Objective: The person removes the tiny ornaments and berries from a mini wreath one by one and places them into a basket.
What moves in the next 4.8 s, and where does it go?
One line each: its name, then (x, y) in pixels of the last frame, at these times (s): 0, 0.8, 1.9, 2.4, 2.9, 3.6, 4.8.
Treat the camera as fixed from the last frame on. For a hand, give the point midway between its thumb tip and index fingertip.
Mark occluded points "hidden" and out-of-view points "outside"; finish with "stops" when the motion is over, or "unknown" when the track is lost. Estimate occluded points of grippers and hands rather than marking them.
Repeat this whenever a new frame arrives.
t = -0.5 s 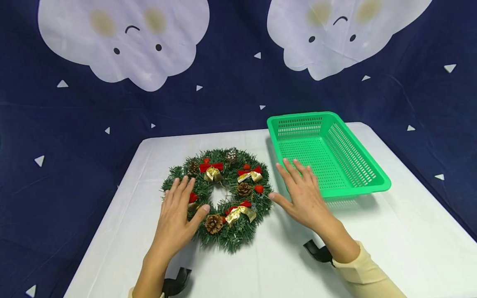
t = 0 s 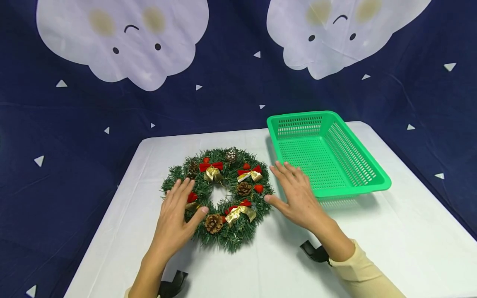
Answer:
small brown pine cone: (244, 190) (244, 190) (244, 190) (244, 190) (244, 188) (244, 188) (251, 172)
left hand: (200, 194) (190, 206) (189, 214) stops
right hand: (268, 182) (253, 186) (244, 185) (243, 185) (242, 186) (243, 188) (250, 172)

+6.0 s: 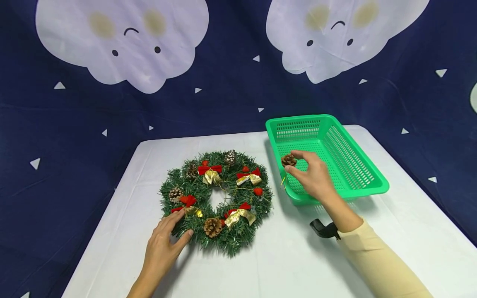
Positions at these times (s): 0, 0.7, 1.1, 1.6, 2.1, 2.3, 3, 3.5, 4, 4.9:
small brown pine cone: (288, 161) (299, 163) (302, 161) (302, 160) (302, 163) (301, 167) (296, 183) stops
right hand: (289, 160) (300, 161) (303, 158) (303, 157) (301, 162) (301, 165) (301, 168) (298, 163) (282, 162) (242, 186)

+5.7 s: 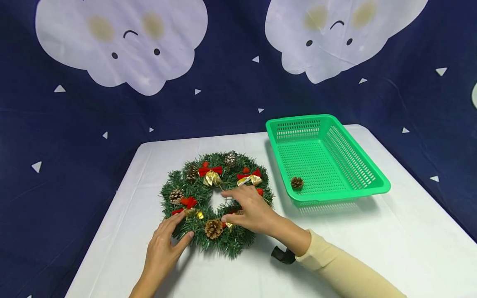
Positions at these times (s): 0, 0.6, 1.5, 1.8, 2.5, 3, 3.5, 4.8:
golden-brown pine cone: (213, 228) (213, 228) (214, 228) (213, 230) (214, 226) (218, 218) (222, 206) (248, 177)
right hand: (222, 208) (213, 224) (211, 229) (211, 231) (211, 227) (215, 218) (221, 207) (247, 178)

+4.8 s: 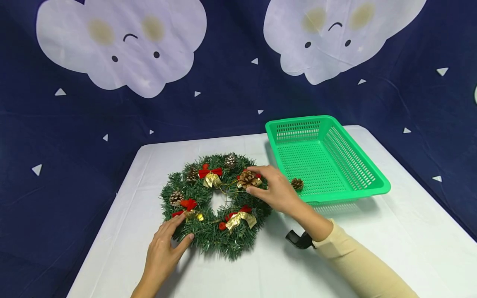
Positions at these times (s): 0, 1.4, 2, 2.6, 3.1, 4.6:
golden-brown pine cone: (248, 178) (288, 164) (295, 160) (301, 161) (305, 164) (309, 181)
right hand: (247, 179) (287, 164) (294, 160) (300, 159) (304, 163) (309, 167)

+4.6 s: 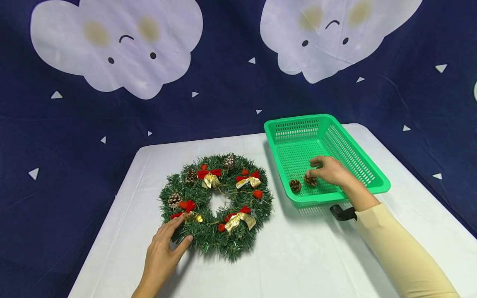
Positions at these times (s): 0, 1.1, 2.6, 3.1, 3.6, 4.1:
right hand: (308, 167) (288, 162) (228, 173) (204, 183) (187, 189) (175, 195)

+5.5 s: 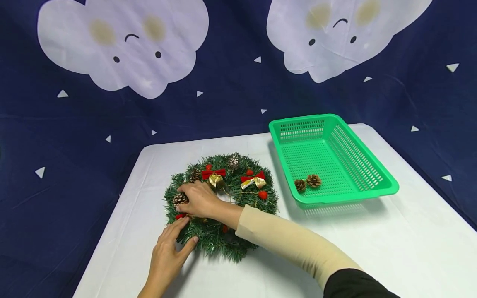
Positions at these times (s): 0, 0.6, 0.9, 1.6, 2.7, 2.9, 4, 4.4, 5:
white-tipped pine cone: (180, 199) (180, 200) (180, 200) (181, 195) (197, 182) (203, 179) (247, 164) (260, 162) (284, 155)
right hand: (177, 199) (178, 199) (177, 199) (179, 194) (197, 182) (204, 179) (248, 165) (260, 161) (285, 154)

